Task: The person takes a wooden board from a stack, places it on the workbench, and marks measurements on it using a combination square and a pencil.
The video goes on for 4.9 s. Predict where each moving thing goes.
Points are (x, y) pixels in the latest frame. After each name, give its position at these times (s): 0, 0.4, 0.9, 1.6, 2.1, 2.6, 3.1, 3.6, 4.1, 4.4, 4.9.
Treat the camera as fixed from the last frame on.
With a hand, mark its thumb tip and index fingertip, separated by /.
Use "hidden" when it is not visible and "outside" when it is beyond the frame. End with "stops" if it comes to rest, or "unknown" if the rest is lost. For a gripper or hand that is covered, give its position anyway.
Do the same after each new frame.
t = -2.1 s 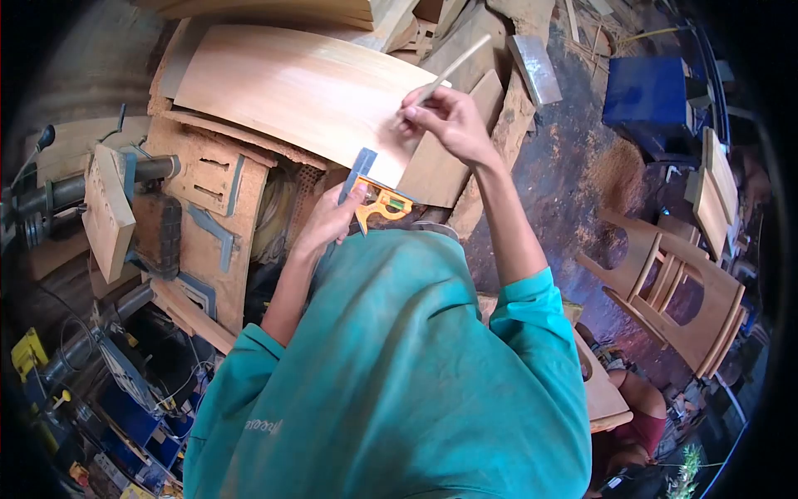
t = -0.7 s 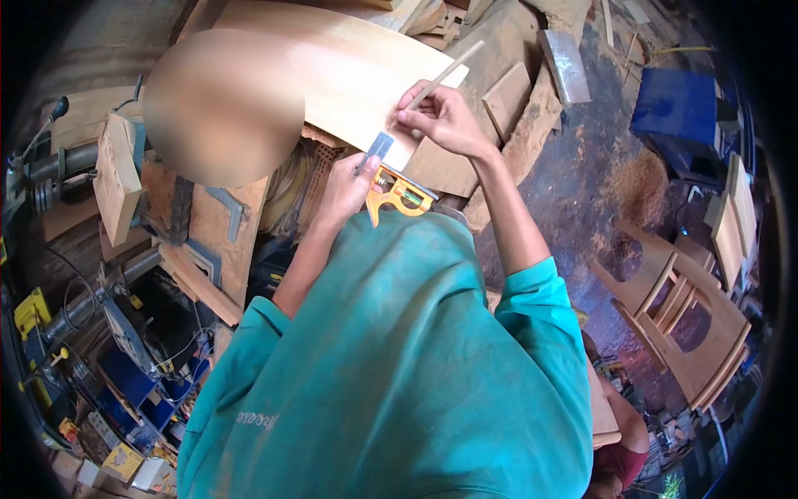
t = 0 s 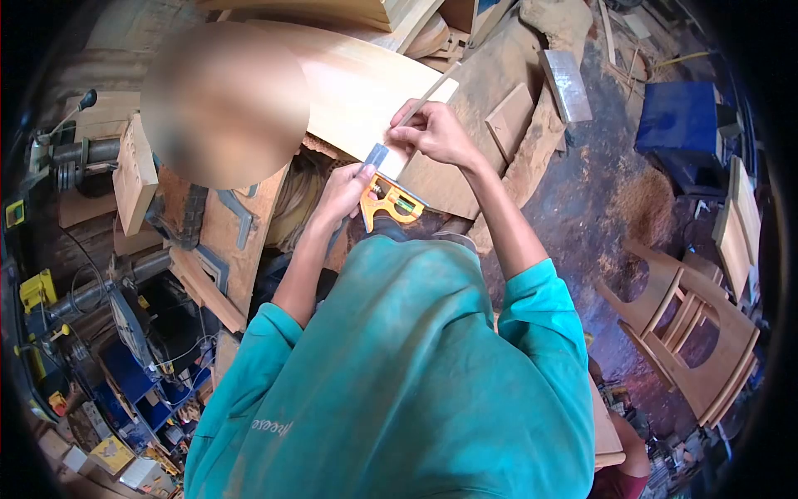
orange combination square with steel ruler: (382, 198) (383, 199) (385, 192) (369, 206) (359, 214) (359, 214) (359, 213) (359, 213) (359, 212) (359, 213) (374, 228)
long natural wood pencil: (425, 96) (419, 99) (422, 94) (473, 74) (405, 101) (394, 112) (394, 115) (385, 115) (382, 110) (380, 108) (455, 83)
left hand: (370, 163)/(377, 178) (370, 164)/(376, 180) (374, 159)/(383, 176) (360, 172)/(367, 186) (348, 180)/(357, 190) (352, 181)/(359, 191) (349, 179)/(359, 187) (349, 178)/(358, 190) (350, 177)/(358, 190) (351, 181)/(358, 191) (356, 204)/(361, 213)
right hand: (394, 129)/(395, 125) (388, 128)/(391, 129) (392, 123)/(394, 123) (444, 63)/(436, 66) (374, 124)/(373, 123) (371, 144)/(369, 141) (371, 143)/(370, 141) (371, 144)/(370, 142) (370, 141)/(370, 139) (372, 144)/(371, 142) (416, 95)/(417, 92)

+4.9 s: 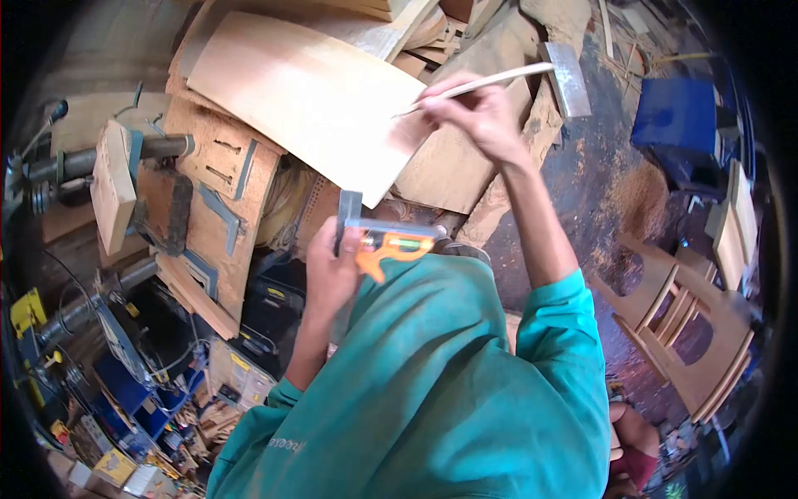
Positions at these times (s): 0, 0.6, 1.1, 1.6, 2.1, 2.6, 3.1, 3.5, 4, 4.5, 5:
orange combination square with steel ruler: (378, 246) (429, 199) (416, 186) (417, 183) (426, 193) (277, 229) (359, 241) (365, 230) stops
long natural wood pencil: (474, 86) (406, 67) (379, 98) (378, 107) (378, 101) (371, 103) (372, 105) (373, 116) (386, 129) stops
left hand: (357, 221)/(362, 229) (408, 190)/(410, 182) (394, 183)/(406, 178) (398, 180)/(408, 175) (407, 191)/(414, 185) (247, 222)/(262, 204) (358, 208)/(362, 215) (360, 196)/(362, 214) stops
right hand: (429, 99)/(429, 95) (377, 92)/(369, 82) (359, 134)/(360, 131) (368, 139)/(368, 137) (366, 135)/(363, 133) (367, 117)/(359, 116) (368, 118)/(368, 120) (372, 130)/(380, 132) (381, 150)/(381, 155) stops

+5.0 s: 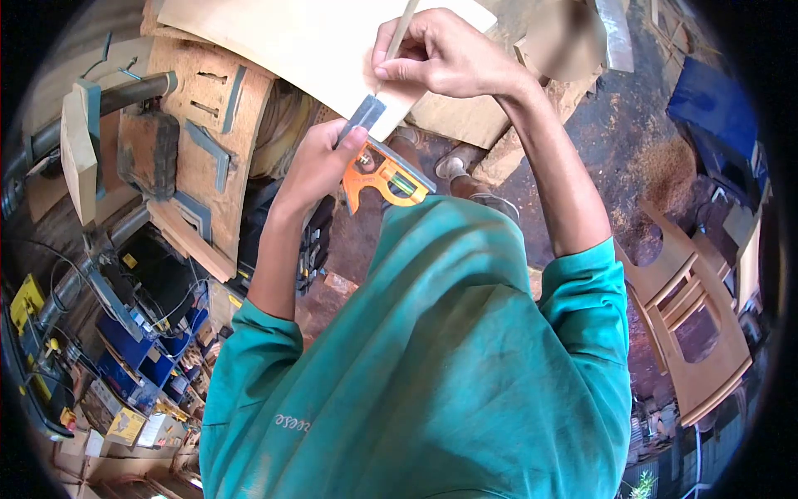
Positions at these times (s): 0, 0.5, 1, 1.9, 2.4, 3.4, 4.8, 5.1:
orange combination square with steel ruler: (370, 170) (488, 178) (448, 120) (442, 114) (442, 114) (444, 111) (501, 125) (534, 67)
long natural wood pencil: (398, 39) hidden outside (376, 17) (373, 19) (378, 16) outside outside
left hand: (367, 123)/(369, 143) (485, 197)/(468, 156) (422, 113)/(436, 103) (415, 108)/(432, 97) (414, 110)/(429, 99) (416, 112)/(426, 101) (474, 118)/(484, 107) (507, 51)/(516, 47)

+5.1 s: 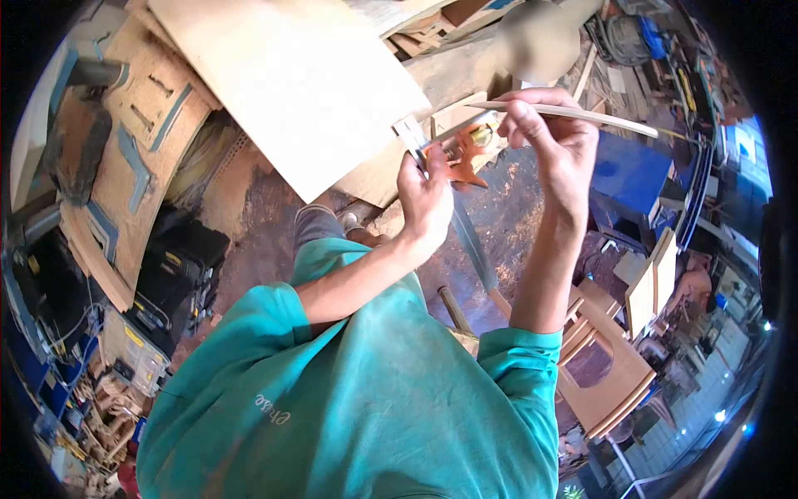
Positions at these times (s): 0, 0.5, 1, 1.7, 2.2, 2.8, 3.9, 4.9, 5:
orange combination square with steel ruler: (453, 158) (451, 137) (445, 134) (444, 138) (444, 136) (444, 136) (611, 316) (459, 90) (463, 89)
long natural wood pencil: (565, 112) (557, 100) (461, 46) (436, 52) (435, 51) (438, 51) (613, 340) (496, 150) (491, 155)
left hand: (435, 144)/(443, 139) (434, 119)/(443, 114) (433, 119)/(437, 114) (433, 120)/(437, 112) (431, 120)/(436, 112) (431, 120)/(437, 114) (626, 302)/(654, 320) (451, 92)/(474, 80) (456, 90)/(477, 74)
right hand: (514, 104)/(512, 95) (499, 92)/(497, 87) (420, 69)/(424, 66) (406, 76)/(408, 74) (405, 73)/(407, 72) (411, 70)/(412, 70) (626, 305)/(605, 296) (461, 116)/(491, 132) (462, 117)/(493, 133)

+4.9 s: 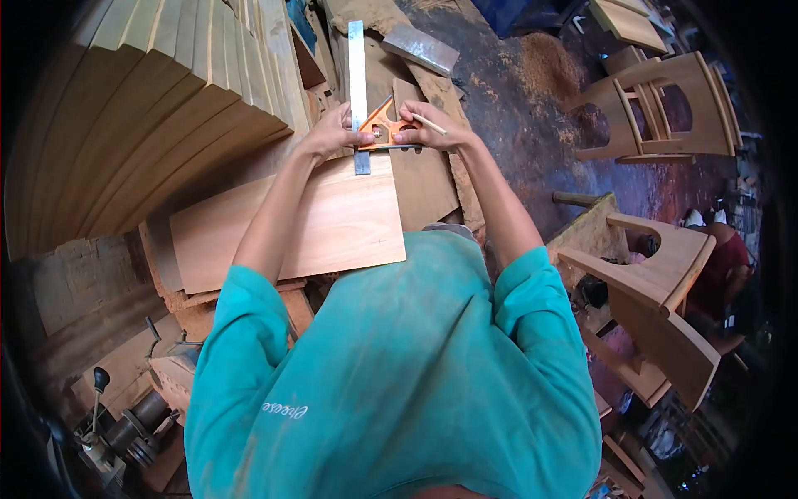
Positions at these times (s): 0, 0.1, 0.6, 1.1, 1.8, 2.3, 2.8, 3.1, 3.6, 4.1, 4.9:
orange combination square with steel ruler: (374, 128) (374, 127) (368, 120) (356, 116) (354, 136) (357, 141) (357, 142) (357, 141) (357, 142) (358, 140) (362, 137)
long natural wood pencil: (426, 122) (428, 129) (421, 92) (373, 101) (444, 195) (407, 213) (406, 224) (406, 217) (407, 211) (405, 212) (425, 209)
left hand: (374, 135)/(371, 111) (373, 131)/(367, 108) (357, 48)/(414, 61) (357, 133)/(354, 95) (370, 158)/(351, 120) (370, 161)/(350, 124) (373, 164)/(351, 127) (371, 164)/(352, 125) (370, 164)/(349, 121) (369, 162)/(351, 123) (374, 160)/(346, 118)
right hand: (393, 137)/(412, 120) (393, 137)/(413, 120) (389, 80)/(416, 76) (363, 103)/(380, 100) (411, 156)/(413, 151) (385, 189)/(386, 184) (383, 197)/(384, 189) (382, 193)/(384, 189) (380, 189)/(382, 187) (381, 190)/(384, 189) (406, 177)/(406, 171)

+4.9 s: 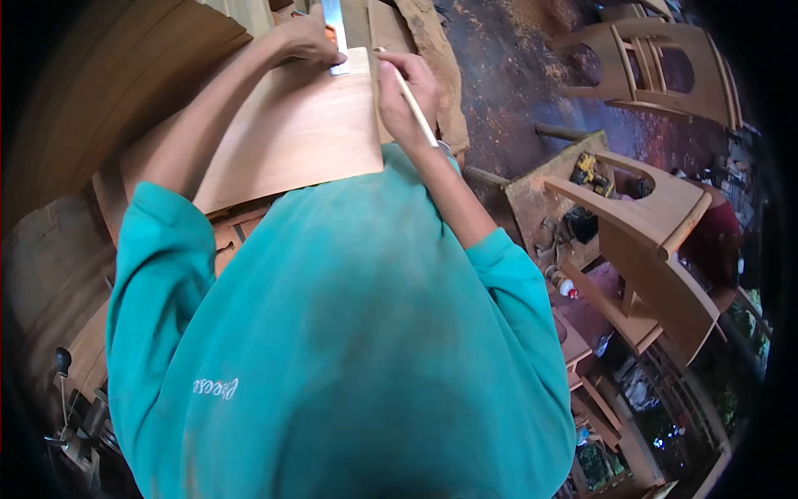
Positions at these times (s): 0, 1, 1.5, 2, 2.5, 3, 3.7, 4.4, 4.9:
orange combination square with steel ruler: (333, 31) (332, 34) (332, 34) outside (390, 153) (290, 246) (248, 225) (316, 172) (373, 161)
long natural wood pencil: (410, 100) (378, 112) (386, 108) (471, 106) (474, 97) (356, 205) (408, 75) (436, 82) (465, 131)
left hand: (347, 53)/(315, 14) (339, 56)/(313, 20) (338, 56)/(313, 22) (409, 25)/outside (457, 155)/(401, 127) (274, 251)/(268, 241) (237, 220)/(235, 225) (318, 164)/(294, 174) (372, 163)/(344, 161)
right hand: (387, 63)/(386, 57) (349, 86)/(350, 82) (355, 82)/(358, 81) (456, 56)/(432, 55) (431, 80)/(412, 85) (322, 221)/(300, 188) (353, 59)/(353, 54) (373, 87)/(357, 81) (413, 135)/(406, 146)

